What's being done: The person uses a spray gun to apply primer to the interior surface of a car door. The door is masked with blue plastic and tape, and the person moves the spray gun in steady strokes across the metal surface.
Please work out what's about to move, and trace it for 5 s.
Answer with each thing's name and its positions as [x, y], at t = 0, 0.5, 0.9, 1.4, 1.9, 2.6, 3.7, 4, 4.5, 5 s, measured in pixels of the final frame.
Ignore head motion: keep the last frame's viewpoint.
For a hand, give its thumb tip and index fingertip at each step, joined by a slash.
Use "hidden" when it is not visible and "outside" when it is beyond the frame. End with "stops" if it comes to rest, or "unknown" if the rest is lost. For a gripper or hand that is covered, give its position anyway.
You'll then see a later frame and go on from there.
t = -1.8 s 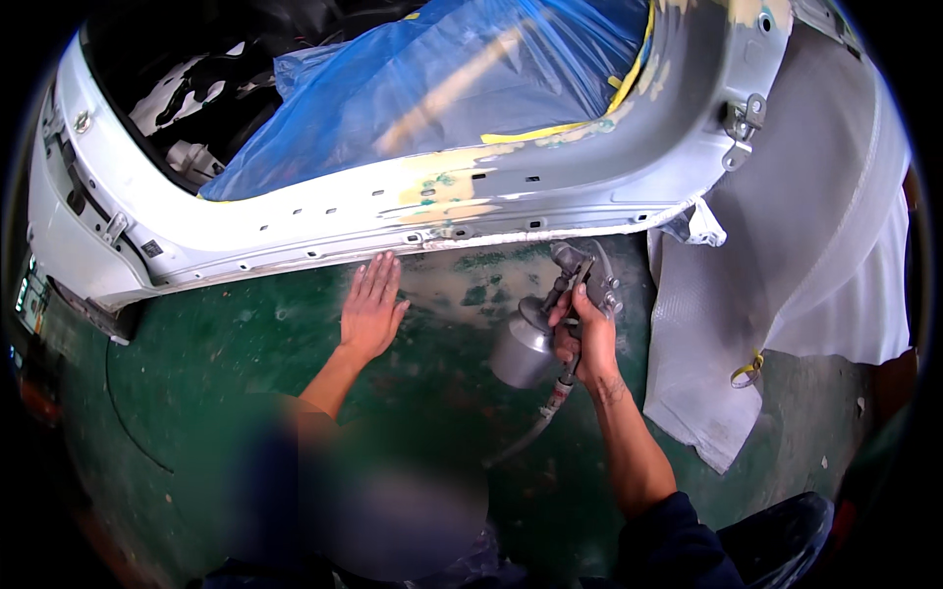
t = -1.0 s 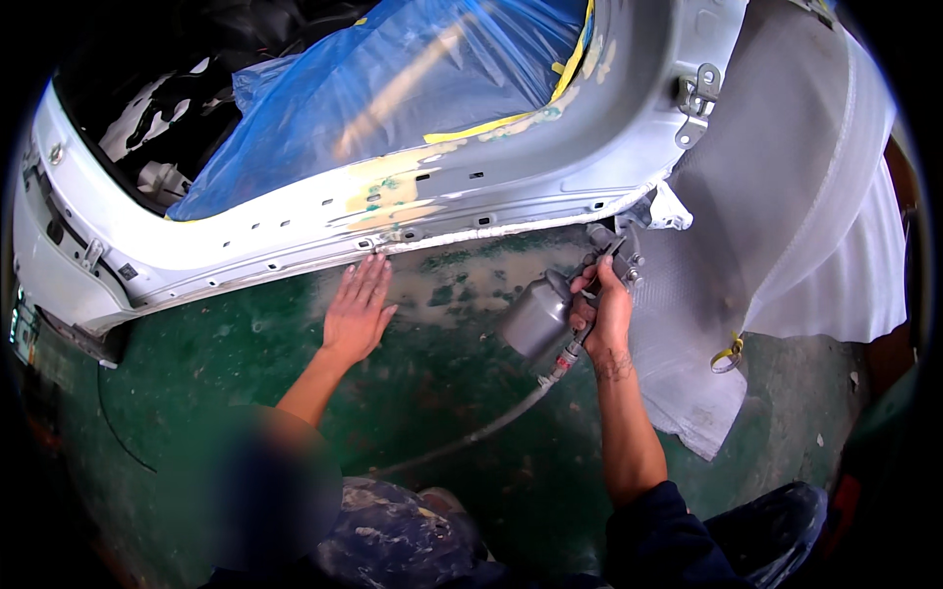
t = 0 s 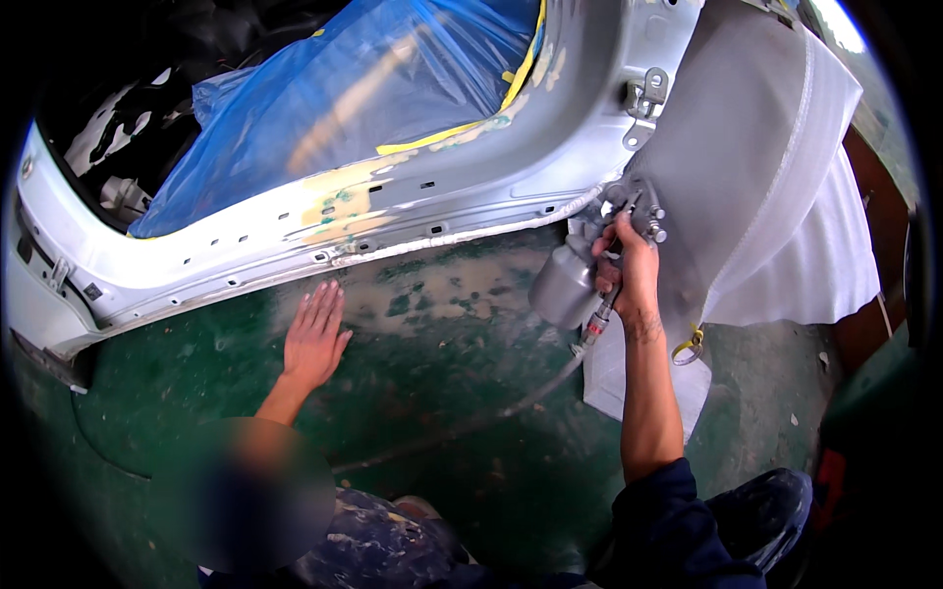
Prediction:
silver spray gun with cup: [597, 247] [630, 232] [615, 243] [647, 227] [585, 263] [570, 268] [505, 277] [467, 272] [512, 280] [527, 277]
gray air hose: [494, 418] [525, 416] [583, 426] [581, 399] [596, 419] [579, 412] [566, 419] [553, 424] [565, 422] [562, 425]
left hand: [346, 335]/[339, 292] [339, 348]/[333, 307] [350, 352]/[342, 310] [357, 351]/[358, 323] [518, 326]/[494, 331] [569, 317]/[578, 315] [527, 323]/[539, 322] [500, 322]/[519, 320] [534, 336]/[544, 330] [542, 339]/[548, 330]
right hand: [621, 216]/[610, 237] [661, 199]/[649, 221] [624, 208]/[620, 235] [669, 204]/[656, 226] [591, 237]/[585, 260] [568, 247]/[566, 269] [501, 265]/[506, 296] [462, 270]/[470, 294] [512, 275]/[512, 298] [523, 276]/[522, 292]

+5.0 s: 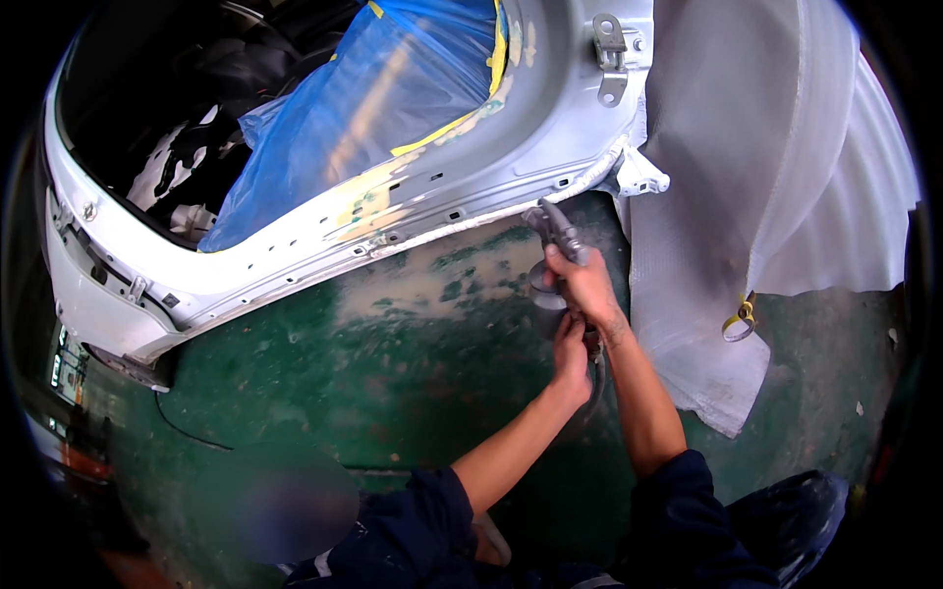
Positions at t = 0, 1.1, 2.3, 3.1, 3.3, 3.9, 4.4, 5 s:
silver spray gun with cup: [556, 253] [466, 266] [438, 273] [384, 294] [367, 305] [468, 295] [558, 267] [543, 272]
gray air hose: [594, 405] [328, 474] [331, 479] [480, 449] [468, 454] [472, 446] [511, 441] [560, 421]
left hand: [577, 315]/[586, 306] [509, 317]/[522, 305] [486, 322]/[494, 308] [397, 329]/[408, 322] [326, 310]/[344, 305] [284, 300]/[300, 315] [426, 283]/[431, 299] [550, 323]/[558, 317]
right hand: [546, 252]/[549, 269] [456, 269]/[466, 281] [431, 285]/[444, 288] [373, 305]/[387, 299] [366, 312]/[379, 302] [458, 311]/[468, 302] [549, 270]/[550, 282] [550, 256]/[543, 278]

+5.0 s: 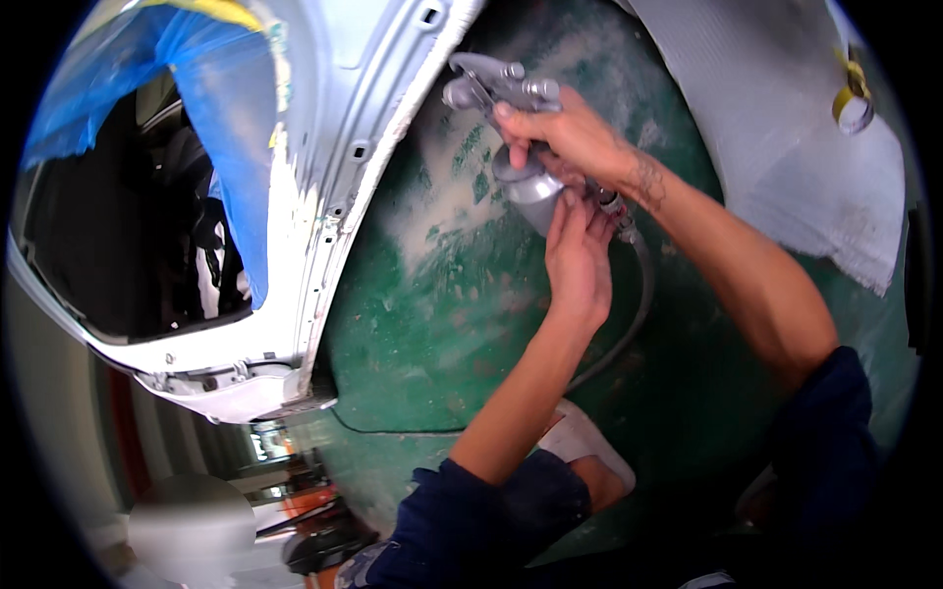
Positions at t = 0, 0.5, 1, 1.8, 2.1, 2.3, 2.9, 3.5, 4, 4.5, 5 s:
silver spray gun with cup: [516, 135] [552, 116] [611, 88] [573, 86] [556, 108] [550, 86] [583, 133] [582, 123] [581, 128] [592, 120] [535, 159]
gray air hose: [626, 339] [657, 305] [665, 309] [642, 327] [647, 295] [416, 460] [427, 467] [425, 466] [421, 462] [417, 453] [420, 447]
left hand: [569, 195]/[584, 175] [602, 193]/[603, 172] [641, 192]/[640, 165] [615, 185]/[622, 171] [612, 193]/[618, 180] [598, 183]/[607, 168] [619, 205]/[625, 197] [615, 209]/[623, 200] [616, 220]/[622, 205] [618, 207]/[627, 208] [591, 228]/[599, 220]
right hand: [496, 116]/[518, 145] [539, 103]/[549, 141] [615, 71]/[608, 108] [565, 79]/[573, 114] [548, 92]/[562, 129] [543, 72]/[557, 112] [601, 100]/[596, 133] [599, 101]/[590, 140] [603, 118]/[590, 148] [620, 108]/[599, 135] [537, 153]/[542, 179]

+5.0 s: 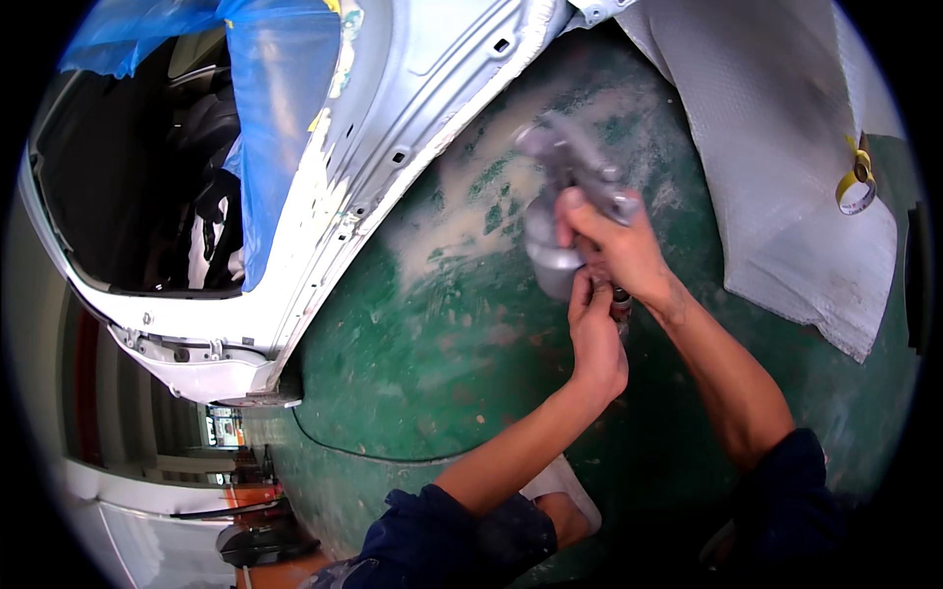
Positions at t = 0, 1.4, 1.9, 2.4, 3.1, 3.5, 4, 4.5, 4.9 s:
silver spray gun with cup: [563, 199] [507, 256] [504, 271] [497, 287] [446, 287] [407, 263] [409, 269] [429, 275] [467, 264]
gray air hose: [405, 459] [477, 441] [475, 430] [472, 432] [451, 437] [447, 450] [433, 444] [435, 445] [450, 445]
left hand: [601, 272]/[609, 266] [398, 247]/[390, 206] [395, 246]/[390, 209] [373, 268]/[366, 238] [393, 259]/[368, 224] [374, 293]/[348, 261] [412, 261]/[395, 230] [418, 257]/[400, 217] [434, 235]/[424, 195]
right hand: [571, 192]/[568, 218] [502, 262]/[517, 277] [493, 280]/[513, 292] [488, 300]/[515, 310] [435, 304]/[460, 310] [393, 263]/[410, 271] [403, 266]/[415, 278] [427, 273]/[445, 294] [469, 258]/[478, 286]

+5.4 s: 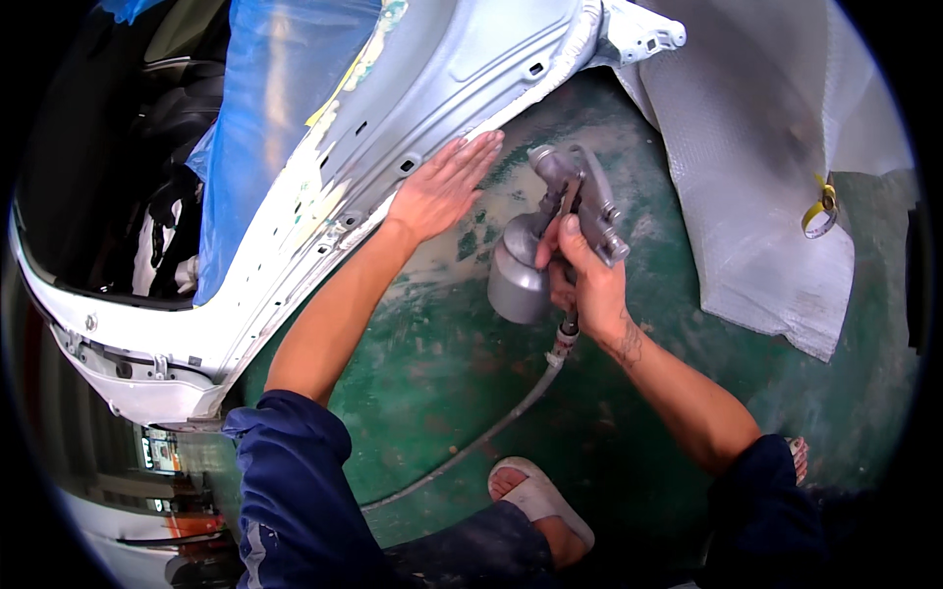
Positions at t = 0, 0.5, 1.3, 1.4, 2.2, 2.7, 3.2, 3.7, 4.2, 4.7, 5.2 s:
silver spray gun with cup: [545, 228] [586, 222] [645, 194] [645, 203] [688, 188] [686, 175] [697, 188] [678, 167] [650, 193] [588, 169] [701, 169]
gray air hose: [479, 440] [549, 402] [560, 354] [567, 354] [642, 316] [652, 311] [652, 328] [611, 333] [604, 361] [468, 427] [590, 421]
left hand: [474, 196]/[489, 151] [456, 424]/[454, 397] [466, 490]/[489, 507] [469, 486]/[494, 504] [476, 430]/[554, 480] [483, 434]/[556, 484] [503, 462]/[549, 494] [517, 495]/[523, 505] [543, 422]/[542, 419] [526, 409]/[525, 377] [525, 466]/[522, 441]
right hand: [568, 217]/[552, 254] [618, 230]/[588, 248] [675, 213]/[629, 222] [674, 222]/[631, 235] [732, 215]/[675, 214] [721, 182]/[683, 194] [732, 199]/[689, 221] [707, 173]/[671, 191] [645, 220]/[644, 226] [552, 226]/[588, 193] [715, 180]/[689, 217]

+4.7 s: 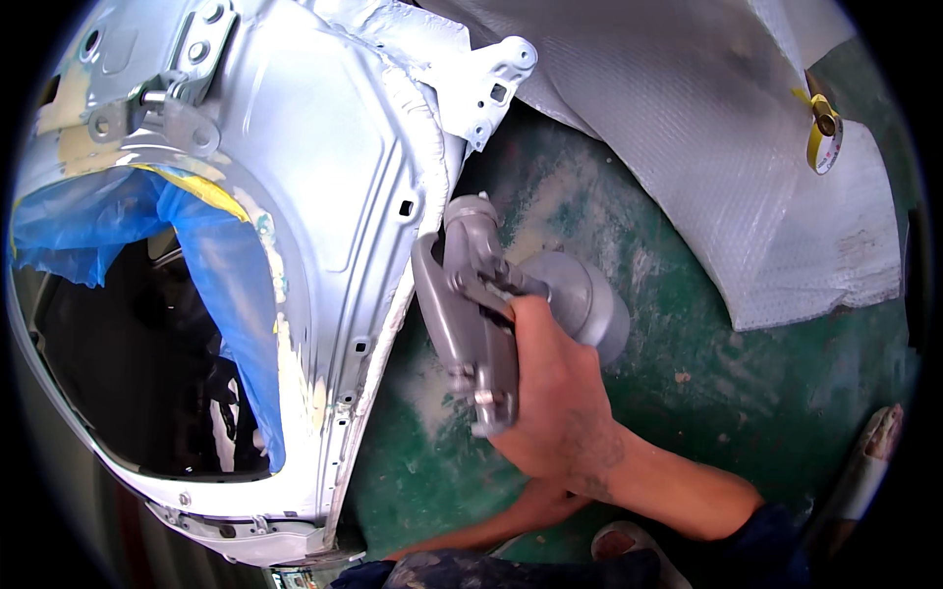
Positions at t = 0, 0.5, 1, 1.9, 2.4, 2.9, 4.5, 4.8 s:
silver spray gun with cup: [501, 294] [603, 258] outside [622, 21] [588, 16] outside hidden hidden
gray air hose: [504, 546] [632, 509] [744, 506] [807, 389] [794, 388] [795, 404] [242, 527] hidden
left hand: [593, 488]/[585, 457] [612, 535]/[606, 511] [639, 562]/[640, 555] [669, 523]/[655, 532] [660, 530]/[650, 535] [636, 517]/[631, 522] [435, 577]/outside outside
right hand: [485, 378]/[509, 326] [617, 280]/[616, 329] outside outside/[644, 31] outside/[621, 24] outside unknown

